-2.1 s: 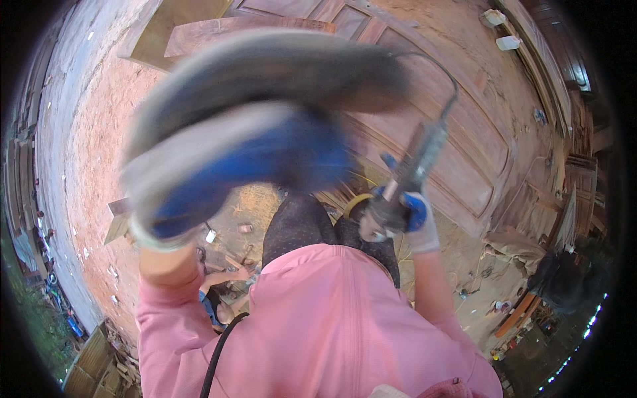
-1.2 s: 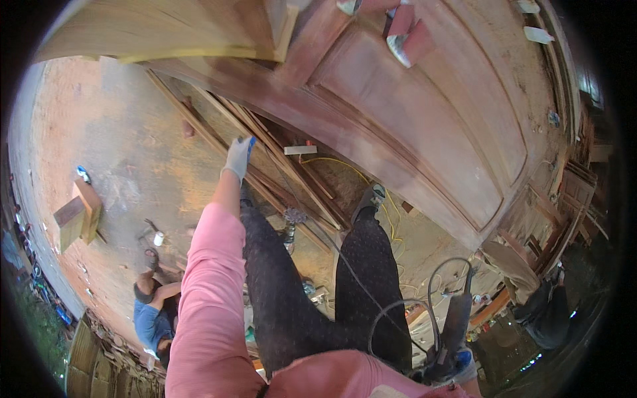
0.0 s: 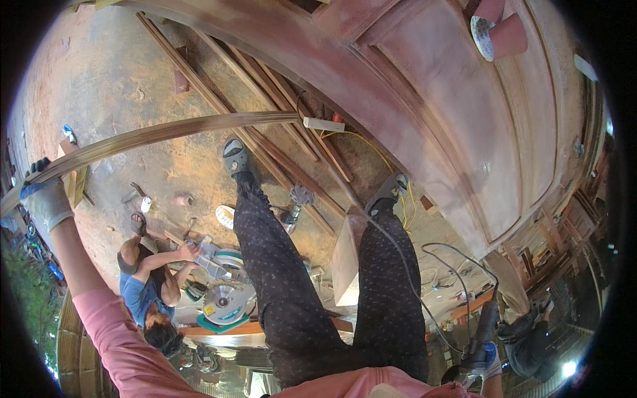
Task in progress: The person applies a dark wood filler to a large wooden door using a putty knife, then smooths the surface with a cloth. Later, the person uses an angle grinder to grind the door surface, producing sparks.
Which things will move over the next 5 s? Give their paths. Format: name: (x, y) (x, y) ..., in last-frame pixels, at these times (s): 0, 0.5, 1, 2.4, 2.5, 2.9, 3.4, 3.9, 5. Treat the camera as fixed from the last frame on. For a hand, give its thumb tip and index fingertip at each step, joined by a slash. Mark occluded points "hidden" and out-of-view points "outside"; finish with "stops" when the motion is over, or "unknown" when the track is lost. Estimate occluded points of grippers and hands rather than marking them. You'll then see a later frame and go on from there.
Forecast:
grey corded angle grinder: (482, 336) (471, 388) (426, 394) outside outside outside outside outside (493, 374)
long thin wooden strip: (154, 133) (217, 123) (319, 195) hidden hidden hidden hidden hidden hidden
white power strip: (323, 124) (323, 124) (323, 124) (468, 228) (472, 237) (495, 280) (512, 322) (502, 322) hidden
left hand: (45, 162)/(47, 159) (137, 101)/(139, 102) (384, 323)/(426, 305) (522, 391)/(513, 390) (524, 392)/(513, 394) unknown
right hand: (490, 343)/(480, 340) (483, 375)/(473, 372) outside/(429, 383) outside outside outside outside outside (490, 376)/(495, 374)

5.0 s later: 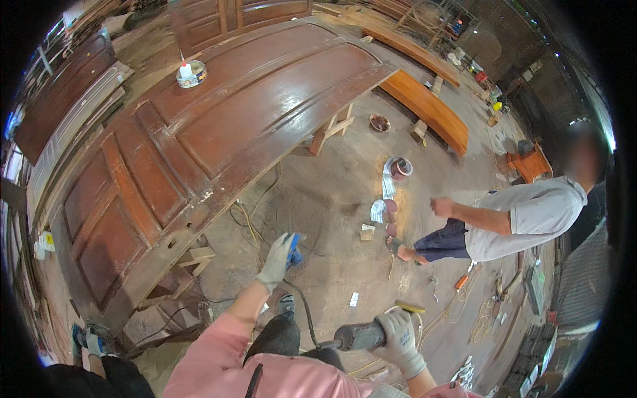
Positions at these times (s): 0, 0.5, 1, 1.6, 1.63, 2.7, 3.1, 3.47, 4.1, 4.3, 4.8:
grey corded angle grinder: (370, 334) (402, 190) (348, 89) (293, 76) (292, 76) (271, 72) (254, 89) stops
white power strip: hidden (273, 286) (266, 280) (258, 272) (258, 272) (258, 272) hidden hidden hidden hidden hidden
left hand: (295, 240)/(303, 242) (312, 189)/(310, 187) (331, 78)/(339, 78) (313, 85)/(286, 85) (311, 85)/(284, 85) (269, 76)/(261, 88) (252, 80)/(251, 84) (246, 85)/(246, 89) stops
right hand: (370, 345)/(377, 322) (406, 197)/(394, 191) (356, 96)/(348, 96) (293, 72)/(289, 67) (292, 71)/(287, 67) (270, 78)/(266, 76) (254, 94)/(252, 91) stops

